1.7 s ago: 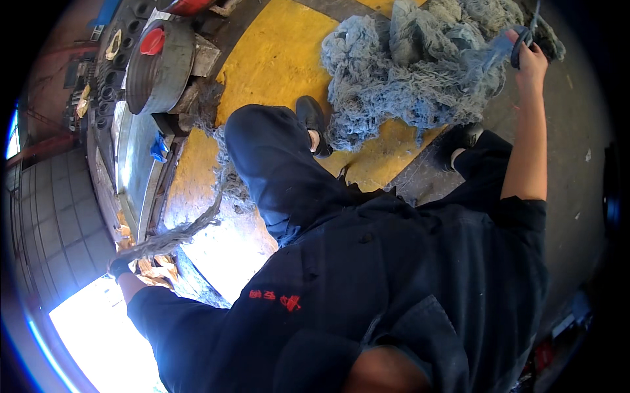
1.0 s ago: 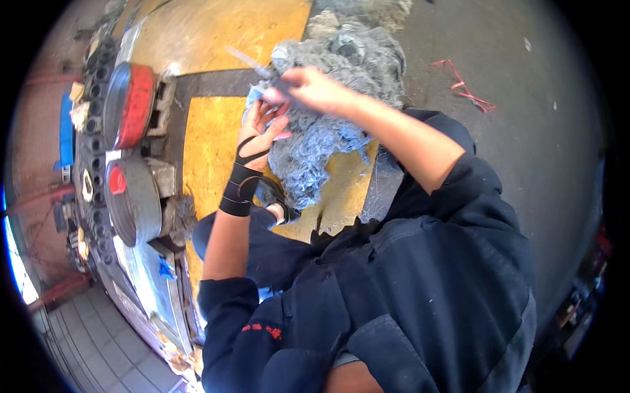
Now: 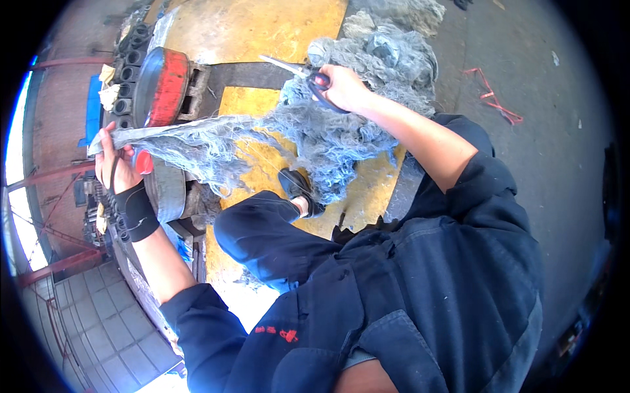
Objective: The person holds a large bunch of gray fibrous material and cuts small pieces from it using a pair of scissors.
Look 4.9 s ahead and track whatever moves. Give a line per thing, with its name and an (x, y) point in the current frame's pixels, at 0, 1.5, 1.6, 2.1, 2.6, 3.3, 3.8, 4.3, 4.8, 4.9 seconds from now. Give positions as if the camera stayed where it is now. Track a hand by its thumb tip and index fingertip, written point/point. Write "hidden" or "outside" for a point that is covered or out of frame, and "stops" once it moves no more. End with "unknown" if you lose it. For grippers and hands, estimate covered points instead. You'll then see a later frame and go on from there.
black-handled scissors: (311, 79) (352, 43) (354, 35) (327, 48) (294, 86) (293, 104) (296, 84) (324, 48) (329, 43) (329, 45)
large bunch of gray fibers: (315, 128) (328, 111) (332, 112) (332, 116) (322, 120) (310, 131) (310, 121) (326, 105) (327, 100) (329, 101)
left hand: (102, 131)/(111, 123) (205, 124)/(210, 134) (220, 125)/(225, 134) (238, 127)/(242, 138) (307, 111)/(307, 94) (267, 126)/(267, 123) (279, 122)/(268, 102) (313, 130)/(309, 129) (330, 183)/(336, 157) (314, 149)/(317, 138)
right hand: (314, 88)/(320, 85) (340, 59)/(344, 46) (347, 53)/(349, 43) (335, 56)/(337, 46) (298, 99)/(301, 87) (298, 114)/(296, 112) (298, 95)/(300, 84) (313, 58)/(318, 52) (333, 54)/(336, 43) (333, 56)/(336, 45)

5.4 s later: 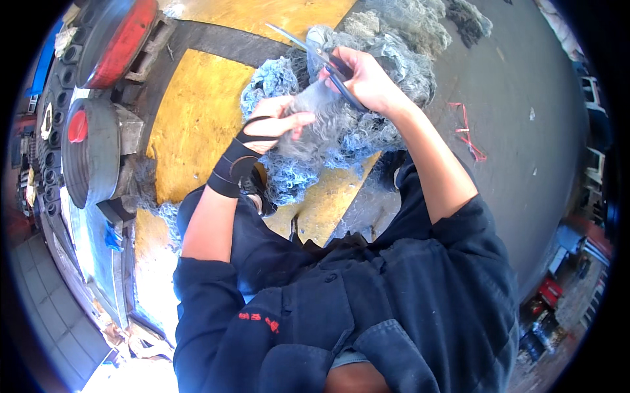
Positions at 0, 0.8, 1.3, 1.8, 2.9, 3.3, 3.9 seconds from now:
black-handled scissors: (327, 66) (319, 146) (316, 150) (312, 147) (314, 136) (337, 76) (353, 80)
large bunch of gray fibers: (330, 123) (319, 125) (316, 124) (318, 123) (319, 113) (313, 134) (321, 129)
left hand: (311, 118)/(307, 114) (256, 110)/(263, 111) (252, 110)/(256, 111) (262, 114)/(263, 112) (280, 118)/(281, 118) (287, 127)/(289, 125) (255, 99)/(265, 99)
right hand: (327, 84)/(327, 75) (305, 141)/(331, 173) (305, 148)/(335, 177) (298, 144)/(321, 173) (299, 126)/(321, 162) (316, 85)/(326, 110) (339, 82)/(343, 83)

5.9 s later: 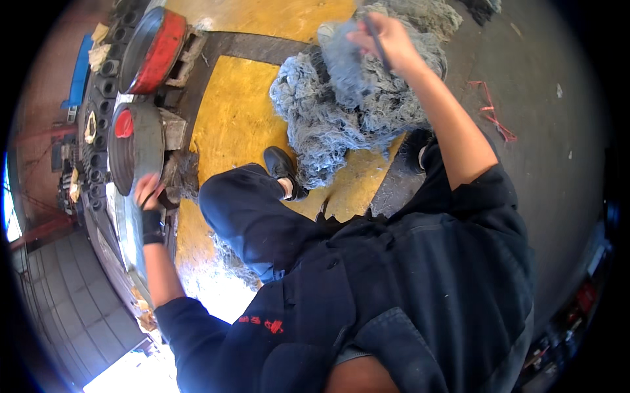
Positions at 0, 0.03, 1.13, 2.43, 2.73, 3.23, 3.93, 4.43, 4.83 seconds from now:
black-handled scissors: (375, 37) (367, 37) (299, 87) (292, 74) (329, 44) (276, 96) (339, 25) (352, 25) (330, 43)
large bunch of gray fibers: (349, 93) (350, 92) (312, 126) (317, 119) (334, 105) (317, 131) (314, 96) (341, 91) (329, 95)
left hand: (153, 183)/(151, 178) (168, 164)/(165, 156) (144, 183)/(144, 181) (100, 239)/(98, 231) (115, 251)/(115, 244) (169, 293)/(167, 285) (124, 191)/(126, 183) (209, 103)/(207, 101) (254, 94)/(239, 85)
right hand: (349, 37)/(358, 32) (344, 42)/(353, 37) (310, 98)/(314, 91) (303, 86)/(305, 77) (337, 54)/(339, 50) (293, 97)/(291, 93) (322, 47)/(324, 38) (351, 38)/(365, 26) (330, 60)/(333, 53)

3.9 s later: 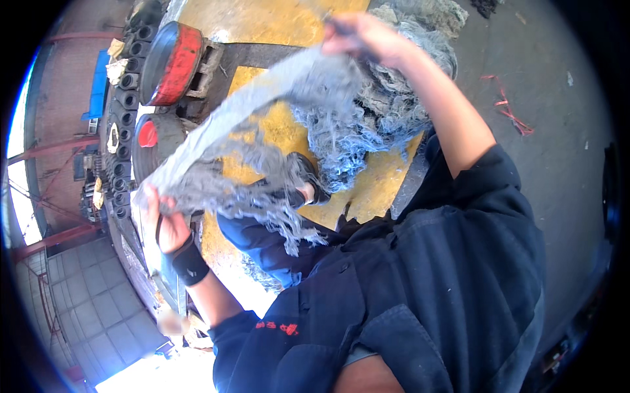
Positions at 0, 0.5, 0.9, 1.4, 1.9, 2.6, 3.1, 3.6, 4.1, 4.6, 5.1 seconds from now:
black-handled scissors: (343, 29) (358, 29) (339, 47) (325, 58) (334, 119) (331, 119) (326, 115) (322, 117) (319, 100) (327, 77) (320, 80)
large bunch of gray fibers: (325, 98) (357, 95) (351, 102) (352, 114) (343, 104) (343, 102) (341, 101) (342, 100) (340, 94) (338, 124) (340, 123)
left hand: (151, 190)/(152, 184) (230, 110)/(229, 109) (273, 101)/(259, 93) (316, 98)/(320, 95) (285, 101)/(290, 95) (291, 107)/(294, 95) (298, 104)/(299, 87) (298, 112)/(299, 104) (298, 113)/(298, 103) (312, 115)/(310, 108) (298, 107)/(302, 86)
right hand: (329, 51)/(330, 43) (359, 41)/(370, 28) (340, 64)/(343, 57) (326, 72)/(337, 65) (321, 121)/(352, 140) (315, 120)/(350, 137) (310, 114)/(343, 135) (308, 115)/(342, 137) (308, 104)/(337, 122) (316, 70)/(332, 98) (326, 86)/(331, 79)

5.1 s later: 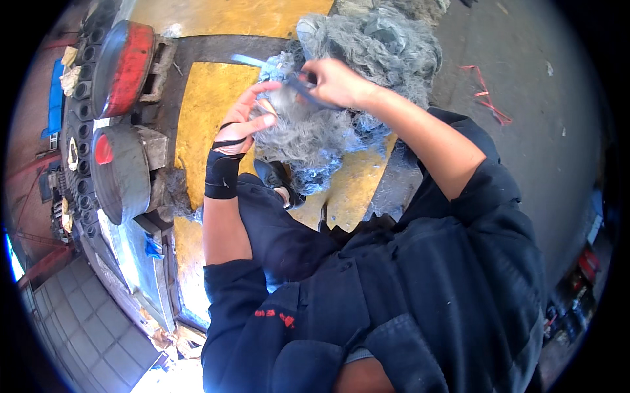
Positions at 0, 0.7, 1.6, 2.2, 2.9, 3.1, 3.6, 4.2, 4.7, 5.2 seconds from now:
black-handled scissors: (293, 84) (466, 24) outside (345, 33) (363, 29) (383, 22) (399, 23) (397, 39) (385, 47) (369, 37)
large bunch of gray fibers: (315, 128) (341, 96) (348, 91) (345, 100) (334, 95) (334, 95) (334, 95) (334, 95) (331, 91) (358, 98)
ragged gray fiber strip: hidden (178, 151) (180, 287) hidden hidden hidden hidden hidden hidden hidden
small gray fiber tuft: hidden hidden hidden hidden (143, 214) (164, 293) hidden hidden hidden hidden
fluffy gray fiber clump: hidden hidden hidden hidden hidden hidden hidden hidden (333, 120) (230, 87)
left hand: (271, 122)/(273, 93) (122, 146)/(123, 142) (149, 305)/(142, 314) (350, 100)/(326, 68) (128, 251)/(120, 245) (158, 304)/(152, 301) (176, 185)/(168, 178) (316, 129)/(311, 98) (315, 122)/(317, 107) (213, 78)/(215, 69)
right hand: (301, 91)/(306, 81) (460, 9)/(459, 10) (398, 1)/outside (331, 49)/(325, 45) (340, 22)/(347, 22) (359, 16)/(362, 12) (383, 3)/(383, 9) (373, 25)/(372, 33) (358, 30)/(358, 40) (358, 15)/(356, 27)

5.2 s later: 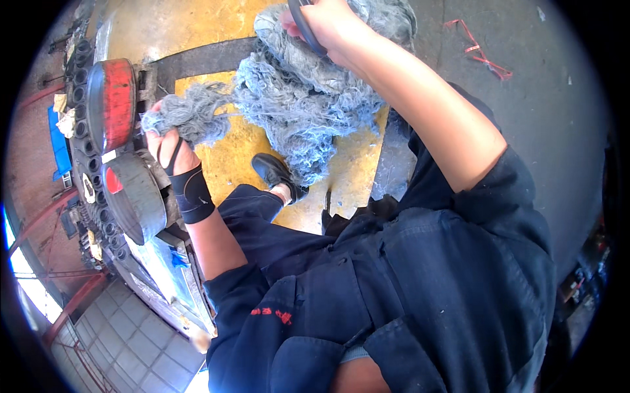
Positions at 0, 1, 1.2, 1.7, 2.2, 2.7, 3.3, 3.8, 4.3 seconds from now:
black-handled scissors: (303, 25) (295, 33) (295, 16) (244, 5) (245, 66) (254, 39) (253, 66) (288, 60) (320, 29)
large bunch of gray fibers: (310, 93) (318, 88) (322, 91) (334, 62) (334, 62) (334, 62) (334, 62) (312, 98) (293, 105)
fluffy gray fiber clump: (192, 114) (293, 111) (229, 93) (123, 113) (174, 64) (218, 79) (151, 90) (128, 219) (207, 382)
left hand: (173, 111)/(174, 102) (271, 123)/(269, 108) (194, 112)/(191, 100) (81, 164)/(87, 132) (156, 85)/(167, 55) (215, 101)/(239, 72) (139, 116)/(143, 91) (132, 231)/(130, 220) (218, 377)/(215, 378)
right hand: (281, 7)/(288, 18) (279, 26)/(292, 34) (281, 17)/(297, 23) (224, 48)/(242, 18) (225, 122)/(222, 86) (233, 76)/(233, 55) (221, 92)/(239, 83) (263, 68)/(268, 63) (297, 33)/(304, 34)

